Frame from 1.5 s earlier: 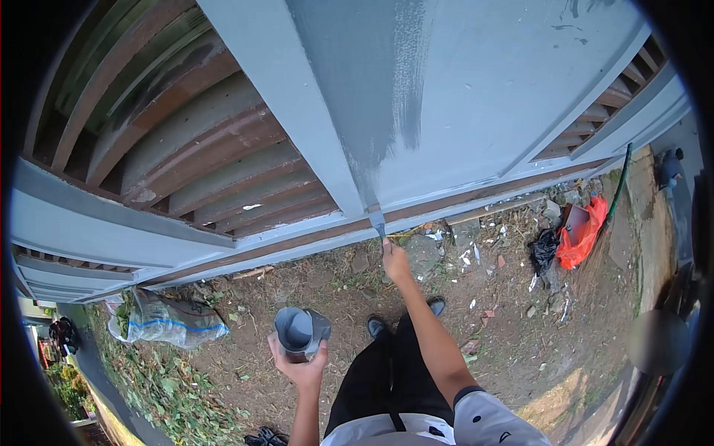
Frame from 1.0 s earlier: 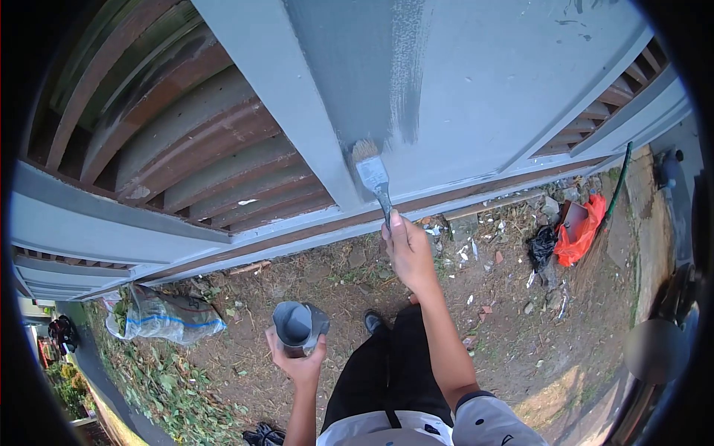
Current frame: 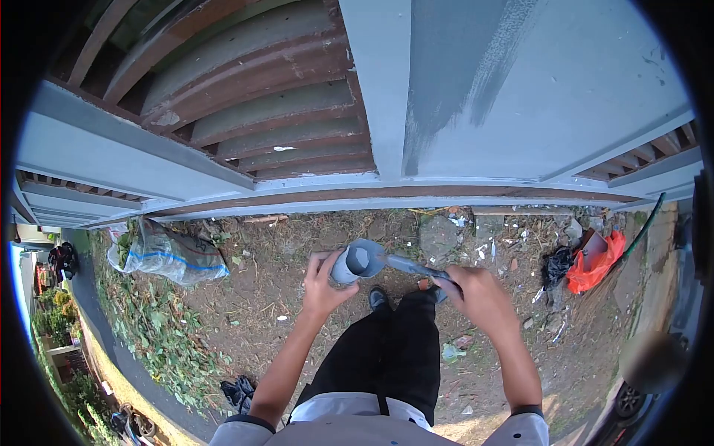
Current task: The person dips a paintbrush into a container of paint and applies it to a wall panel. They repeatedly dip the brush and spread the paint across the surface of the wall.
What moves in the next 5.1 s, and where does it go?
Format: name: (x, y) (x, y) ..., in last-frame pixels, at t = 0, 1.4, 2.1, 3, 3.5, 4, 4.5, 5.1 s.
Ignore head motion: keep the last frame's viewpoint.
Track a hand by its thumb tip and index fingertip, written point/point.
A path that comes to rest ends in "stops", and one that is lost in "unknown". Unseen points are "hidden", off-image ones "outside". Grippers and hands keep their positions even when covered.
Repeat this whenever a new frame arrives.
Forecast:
paintbrush with gray-stained handle: (411, 266) (421, 201) (443, 151) (432, 140) (420, 215) (404, 273) (428, 233) (425, 179)
gray plastic paint container: (358, 262) (351, 266) (339, 271) (336, 271) (343, 268) (375, 264) (373, 244) (357, 242)
left hand: (354, 281)/(341, 251) (362, 283)/(337, 257) (351, 289)/(324, 264) (347, 290)/(321, 266) (351, 285)/(325, 260) (368, 283)/(357, 252) (381, 265)/(357, 238) (369, 263)/(341, 235)
right hand: (443, 279)/(452, 277) (428, 216)/(419, 226) (447, 182)/(426, 194) (444, 176)/(426, 192) (429, 236)/(423, 251) (423, 283)/(433, 285) (453, 255)/(446, 267) (430, 204)/(424, 208)

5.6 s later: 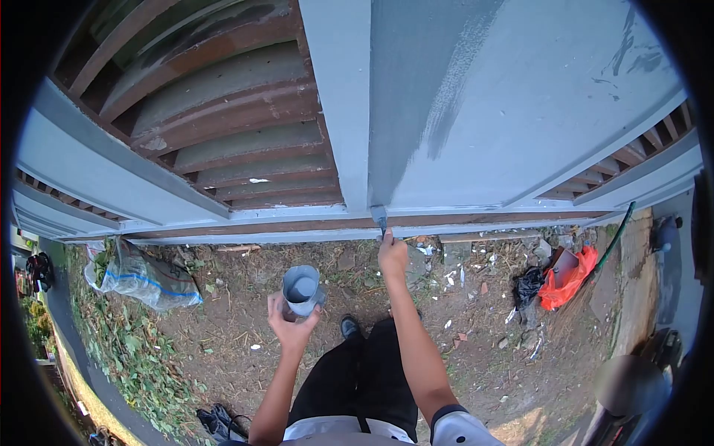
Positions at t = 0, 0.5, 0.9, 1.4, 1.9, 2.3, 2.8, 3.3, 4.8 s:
paintbrush with gray-stained handle: (382, 222) (387, 191) (377, 228) (385, 226) (378, 228) (407, 228) (395, 228) (393, 227) (402, 161)
gray plastic paint container: (302, 291) (299, 290) (289, 294) (292, 292) (288, 293) (286, 292) (287, 288) (287, 289) (243, 289)
left hand: (317, 307)/(295, 291) (313, 306)/(289, 289) (304, 309)/(283, 295) (307, 307)/(285, 291) (303, 309)/(281, 292) (300, 307)/(278, 292) (302, 303)/(280, 288) (301, 304)/(279, 289) (268, 304)/(236, 290)
right hand: (388, 229)/(382, 242) (400, 222)/(382, 232) (383, 245)/(380, 255) (390, 246)/(380, 259) (386, 243)/(378, 259) (411, 245)/(401, 260) (402, 243)/(392, 258) (401, 239)/(389, 254) (416, 204)/(394, 212)

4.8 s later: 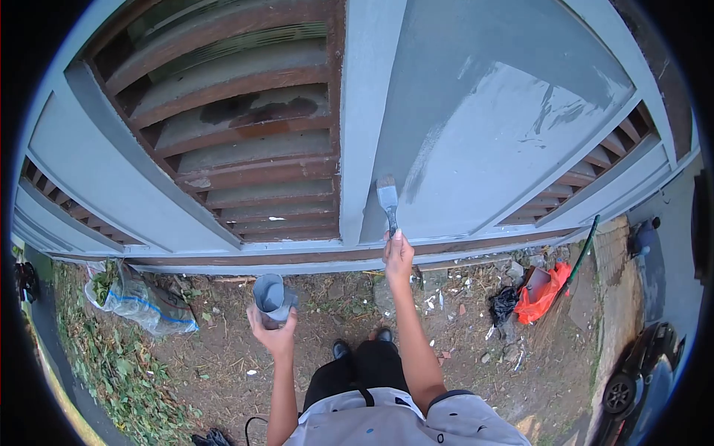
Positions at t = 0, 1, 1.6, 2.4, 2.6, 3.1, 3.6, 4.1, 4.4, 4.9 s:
paintbrush with gray-stained handle: (389, 206) (403, 214) (388, 247) (411, 193) (394, 233) (394, 222) (404, 213) (400, 234) (437, 176) (466, 89)
gray plastic paint container: (273, 300) (276, 313) (273, 346) (276, 332) (284, 337) (329, 320) (325, 316) (314, 320) stops
left hand: (293, 311)/(268, 301) (300, 319)/(269, 310) (296, 349)/(266, 345) (298, 339)/(264, 337) (305, 342)/(276, 339) (348, 332)/(321, 322) (343, 328)/(317, 318) (333, 332)/(307, 323) stops
right hand: (399, 235)/(384, 242) (417, 233)/(402, 250) (395, 259)/(390, 267) (423, 218)/(408, 227) (400, 252)/(391, 260) (403, 234)/(388, 246) (409, 236)/(397, 245) (405, 240)/(396, 253) (452, 197)/(430, 216) (478, 134)/(446, 153)

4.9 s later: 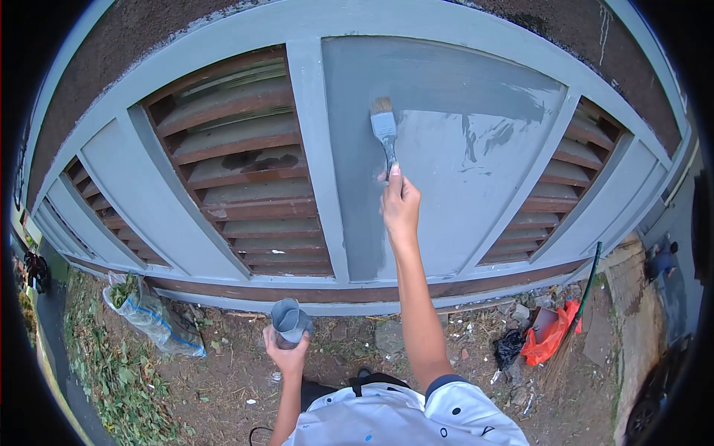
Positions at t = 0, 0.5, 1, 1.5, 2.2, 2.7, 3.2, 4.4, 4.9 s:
paintbrush with gray-stained handle: (386, 136) (381, 239) (387, 132) (373, 194) (397, 170) (393, 214) (404, 141) (397, 171) (362, 263)
gray plastic paint container: (290, 322) (284, 323) (291, 321) (286, 323) (284, 322) (290, 321) (291, 325) (294, 324) (307, 312)
left hand: (306, 333)/(284, 322) (301, 334)/(279, 324) (306, 332)/(284, 321) (302, 334)/(280, 325) (302, 331)/(280, 323) (307, 332)/(286, 324) (307, 336)/(285, 326) (309, 334)/(288, 326) (316, 326)/(294, 309)
right hand: (398, 167)/(378, 185) (387, 253)/(373, 265) (399, 161)/(380, 181) (383, 227)/(369, 243) (408, 201)/(390, 213) (399, 238)/(386, 250) (408, 171)/(410, 170) (404, 195)/(387, 212) (383, 274)/(382, 286)

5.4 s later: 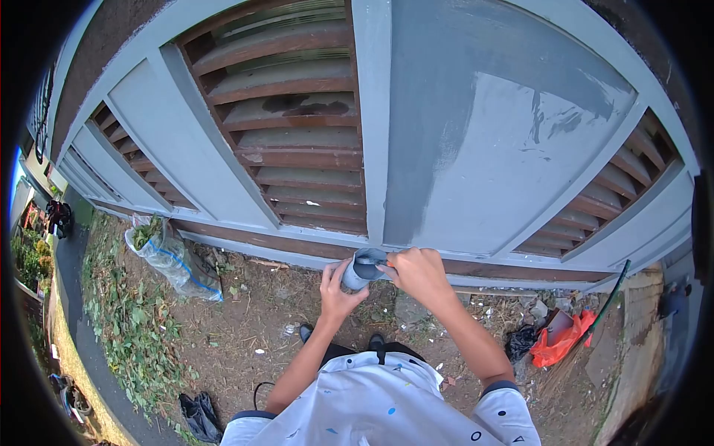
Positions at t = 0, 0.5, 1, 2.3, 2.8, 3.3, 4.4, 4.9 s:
paintbrush with gray-stained handle: (379, 263) (403, 249) (468, 132) (429, 213) (409, 200) (450, 158) (495, 98) (471, 182)
gray plastic paint container: (361, 270) (369, 253) (372, 259) (329, 285) (330, 285) (331, 284) (339, 274) (311, 288)
left hand: (364, 286)/(350, 260) (371, 274)/(354, 250) (380, 276)/(360, 252) (341, 297)/(322, 279) (341, 299)/(322, 281) (341, 299)/(323, 281) (349, 289)/(331, 271) (324, 299)/(304, 286)
right hand: (383, 271)/(396, 268) (416, 262)/(419, 249) (483, 163)/(463, 164) (432, 236)/(422, 248) (408, 218)/(401, 228) (450, 180)/(439, 200) (505, 95)/(481, 113) (469, 156)/(459, 177)

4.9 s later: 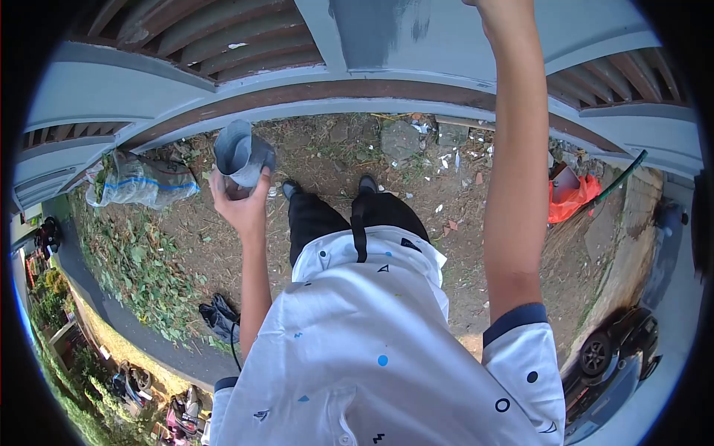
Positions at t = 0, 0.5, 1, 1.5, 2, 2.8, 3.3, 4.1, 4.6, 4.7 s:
paintbrush with gray-stained handle: outside (452, 31) (431, 36) (419, 67) (420, 80) (391, 80) (411, 20) (391, 70) (413, 81) (414, 90)
gray plastic paint container: (243, 158) (232, 178) (234, 180) (205, 199) (194, 195) (216, 189) (209, 186) (213, 186) stops
left hand: (264, 167)/(234, 159) (254, 188)/(224, 180) (255, 188)/(224, 179) (222, 201)/(201, 198) (210, 200)/(183, 194) (238, 198)/(208, 191) (232, 193)/(200, 186) (236, 191)/(206, 185) stops
right hand: outside (456, 20)/(443, 43) (438, 51)/(425, 74) (425, 80)/(418, 97) (426, 94)/(416, 113) (391, 85)/(391, 101) (422, 40)/(410, 68) (392, 83)/(389, 94) (418, 97)/(410, 117) (419, 104)/(413, 123)

